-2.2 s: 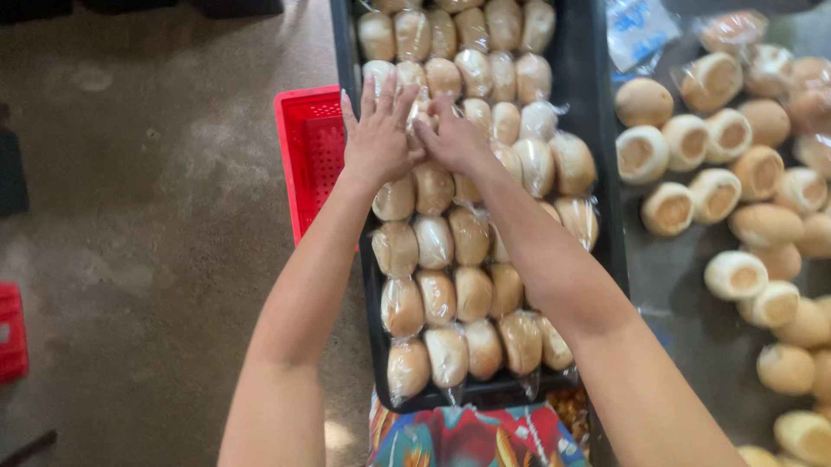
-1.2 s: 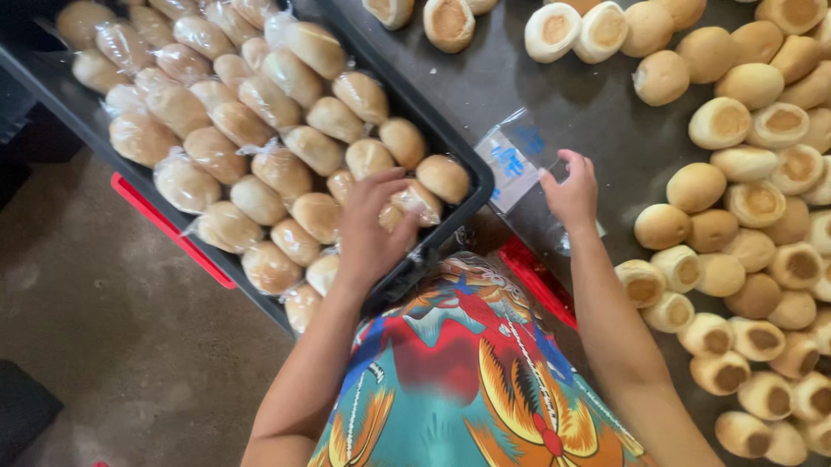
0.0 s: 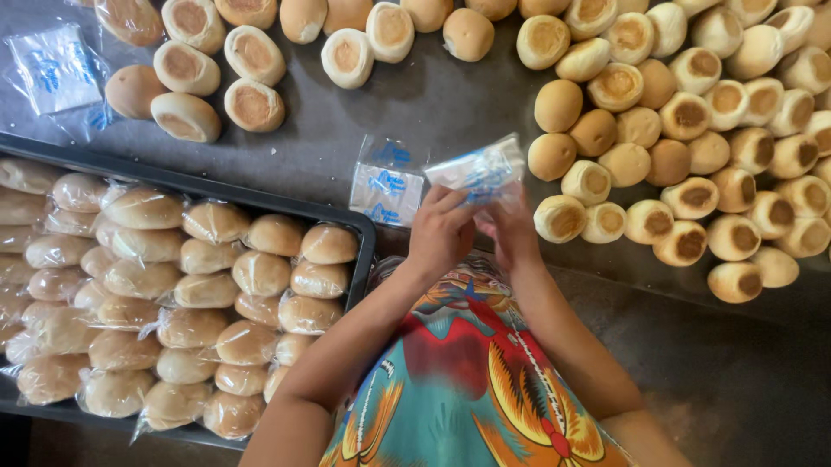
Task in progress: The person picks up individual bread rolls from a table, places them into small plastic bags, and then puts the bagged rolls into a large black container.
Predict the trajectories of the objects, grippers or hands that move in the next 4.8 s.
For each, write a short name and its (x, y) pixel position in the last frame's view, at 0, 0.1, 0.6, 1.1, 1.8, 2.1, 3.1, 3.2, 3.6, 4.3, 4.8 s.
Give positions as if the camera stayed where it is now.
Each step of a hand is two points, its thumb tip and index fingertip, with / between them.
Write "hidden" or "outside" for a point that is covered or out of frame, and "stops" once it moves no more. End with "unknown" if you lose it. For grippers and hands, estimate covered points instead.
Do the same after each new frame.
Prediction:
blue-printed plastic bag packet: (476, 173) (487, 184) (447, 181) (442, 193) (442, 202) (438, 198) (435, 203) (432, 205) (430, 202) (444, 158) (445, 158)
bunch of clear plastic bags: hidden hidden hidden hidden hidden hidden hidden hidden (426, 229) (417, 221) (416, 246)
left hand: (466, 217)/(485, 201) (468, 227)/(488, 211) (429, 204)/(426, 205) (439, 221)/(422, 219) (425, 221)/(421, 227) (426, 222)/(420, 224) (421, 226)/(419, 220) (415, 224)/(413, 218) (424, 239)/(422, 235) (369, 195)/(383, 171) (408, 206)/(404, 200)
right hand: (488, 199)/(497, 182) (483, 202)/(483, 191) (449, 198)/(453, 185) (436, 207)/(431, 196) (448, 216)/(438, 205) (443, 219)/(436, 209) (434, 222)/(428, 217) (437, 226)/(428, 215) (439, 205)/(434, 201) (436, 194)/(428, 196) (423, 206)/(424, 222)

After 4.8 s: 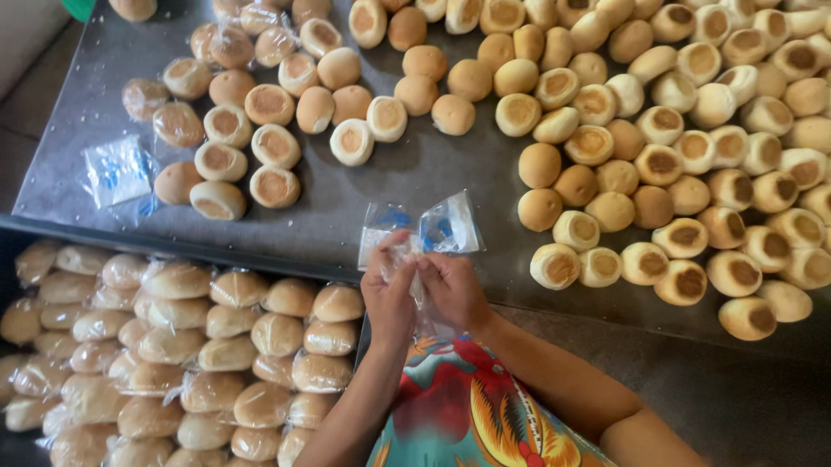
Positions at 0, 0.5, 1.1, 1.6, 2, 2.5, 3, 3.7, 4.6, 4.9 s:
bunch of clear plastic bags: (418, 296) (372, 315) (396, 342) (373, 306) (340, 342) (346, 355) (374, 339) (370, 303) (346, 286) (405, 326)
pale bread roll: (352, 141) (352, 141) (352, 141) (352, 141) (352, 141) (372, 173) (420, 189) (441, 249) (438, 253) (452, 299)
small clear plastic bag: hidden (443, 300) (452, 283) (398, 268) (324, 286) (339, 324) (379, 250) (432, 248) (436, 249) (450, 292)
left hand: (407, 261)/(404, 256) (380, 264)/(387, 259) (427, 285)/(427, 294) (367, 272)/(358, 275) (303, 319)/(283, 290) (316, 356)/(304, 324) (371, 281)/(366, 244) (433, 262)/(429, 216) (428, 259)/(420, 262) (435, 277)/(435, 284)
right hand: (421, 260)/(425, 275) (454, 263)/(452, 261) (460, 249)/(459, 227) (422, 281)/(419, 263) (342, 226)/(334, 196) (358, 195)/(361, 168) (441, 156)/(410, 162) (444, 239)/(449, 230) (445, 229)/(452, 233) (462, 266)/(460, 272)

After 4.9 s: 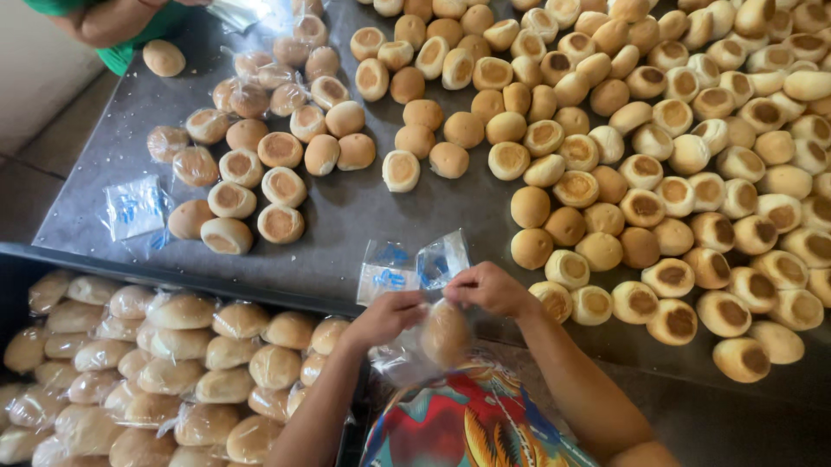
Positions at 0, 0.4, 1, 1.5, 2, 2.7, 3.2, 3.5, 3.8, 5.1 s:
bunch of clear plastic bags: (396, 359) (423, 345) (385, 365) (409, 375) (370, 357) (388, 354) (409, 337) (400, 331) (357, 324) (382, 308)
pale bread roll: (444, 333) (450, 293) (418, 336) (439, 337) (377, 234) (388, 228) stops
pale bread roll: (400, 170) (400, 170) (400, 170) (400, 170) (400, 170) (400, 170) (400, 170) (400, 170) (405, 174) (432, 268)
small clear plastic bag: (443, 328) (450, 293) (418, 332) (428, 320) (378, 237) (388, 228) stops
small clear plastic bag: hidden hidden hidden hidden hidden (444, 313) (421, 290) (411, 279) (344, 271) (432, 256)
left hand: (426, 311)/(426, 317) (409, 295)/(416, 299) (418, 304)/(416, 264) (431, 316)/(424, 305) (362, 295)/(355, 285) (417, 308)/(419, 284) (412, 289)/(396, 293) (389, 296)/(392, 293) (328, 298)/(319, 266) (444, 294)/(458, 250)
right hand: (451, 298)/(449, 305) (459, 292)/(453, 300) (415, 285)/(419, 284) (418, 298)/(421, 295) (377, 308)/(375, 274) (460, 279)/(462, 275) (440, 275)/(437, 273) (424, 268)/(419, 255) (375, 201)/(379, 161) (469, 244)/(457, 249)

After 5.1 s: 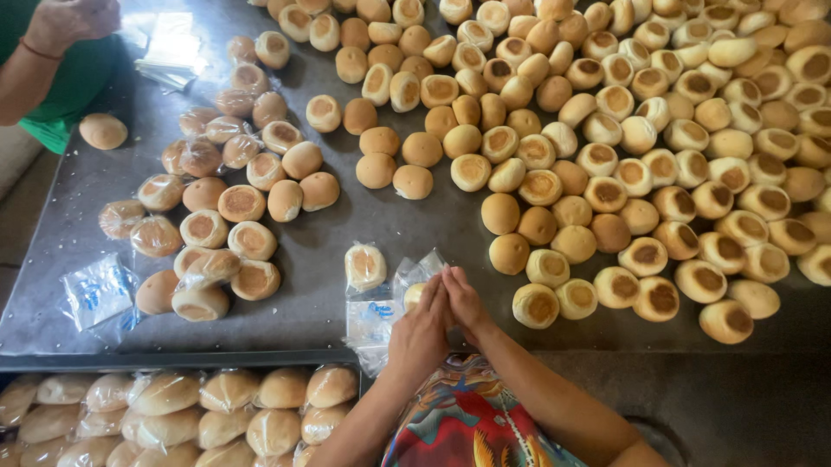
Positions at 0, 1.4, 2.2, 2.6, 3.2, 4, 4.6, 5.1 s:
bunch of clear plastic bags: (371, 353) (394, 376) (408, 366) (418, 393) (395, 379) (397, 399) (388, 353) (346, 357)
pale bread roll: (418, 297) (410, 268) (417, 341) (445, 355) (404, 227) (329, 234) stops
small clear plastic bag: (413, 288) (411, 266) (416, 335) (426, 341) (404, 227) (329, 234) stops
small clear plastic bag: hidden hidden hidden hidden hidden (434, 337) (392, 306) (340, 304)
left hand: (432, 325)/(436, 278) (400, 313)/(406, 325) (410, 325)/(409, 301) (434, 338)/(426, 329) (389, 308)/(387, 310) (404, 329)/(402, 340) (375, 324)/(376, 318) (319, 327)/(314, 292)
right hand: (447, 268)/(437, 275) (440, 296)/(434, 295) (409, 302)/(411, 310) (413, 323)/(420, 322) (404, 361)/(397, 338) (431, 303)/(428, 283) (414, 290)/(409, 281) (453, 190)/(449, 163)

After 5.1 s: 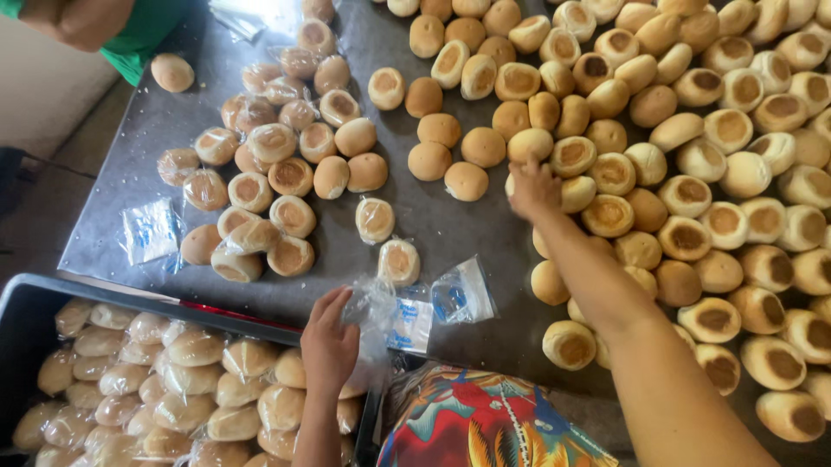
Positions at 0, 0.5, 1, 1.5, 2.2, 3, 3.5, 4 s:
bunch of clear plastic bags: (369, 366) (372, 377) (424, 392) (377, 356) (408, 406) (434, 401) (408, 415) (427, 414)
golden bread roll: (522, 185) (500, 239) (461, 332) (450, 318) (505, 395) (464, 341) (451, 396) (457, 366)
small clear plastic bag: (371, 309) (383, 314) (437, 303) (444, 298) (490, 364) (461, 329) (450, 381) (449, 352)
left hand: (346, 328)/(347, 291) (355, 335)/(360, 296) (431, 342)/(438, 294) (439, 331)/(438, 287) (451, 376)/(450, 370) (421, 337)/(430, 344) (449, 354)/(458, 319) (453, 357)/(451, 343)
right hand: (510, 197)/(511, 167) (501, 221)/(497, 215) (485, 285)/(452, 292) (446, 325)/(462, 317) (468, 339)/(466, 331) (477, 339)/(466, 337) (443, 343)/(450, 341) (445, 340)/(448, 338)

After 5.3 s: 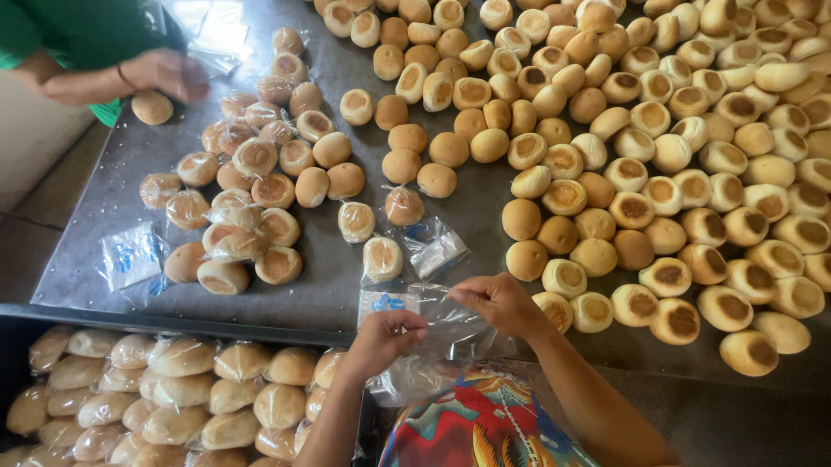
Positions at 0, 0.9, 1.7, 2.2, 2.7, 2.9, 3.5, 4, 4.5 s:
bunch of clear plastic bags: (405, 383) (391, 368) (398, 359) (405, 356) (410, 376) (410, 364) (424, 366) (401, 379) (420, 384)
golden bread roll: (436, 180) (436, 180) (445, 277) (440, 289) (469, 357) (413, 263) (436, 319) (436, 362) (427, 319)
small clear plastic bag: (448, 324) (395, 305) (406, 294) (436, 292) (458, 341) (415, 268) (436, 320) (435, 360) (424, 327)
left hand: (423, 333)/(423, 330) (382, 329)/(388, 307) (409, 312)/(407, 275) (430, 306)/(439, 268) (438, 347)/(443, 327) (432, 310)/(430, 314) (408, 306)/(414, 309) (428, 333)/(431, 295) (436, 339)/(428, 330)
right hand: (454, 298)/(451, 294) (409, 291)/(396, 274) (462, 258)/(439, 260) (446, 302)/(447, 288) (451, 313)/(443, 306) (450, 285)/(444, 293) (458, 300)/(446, 303) (419, 316)/(420, 314) (424, 321)/(429, 319)

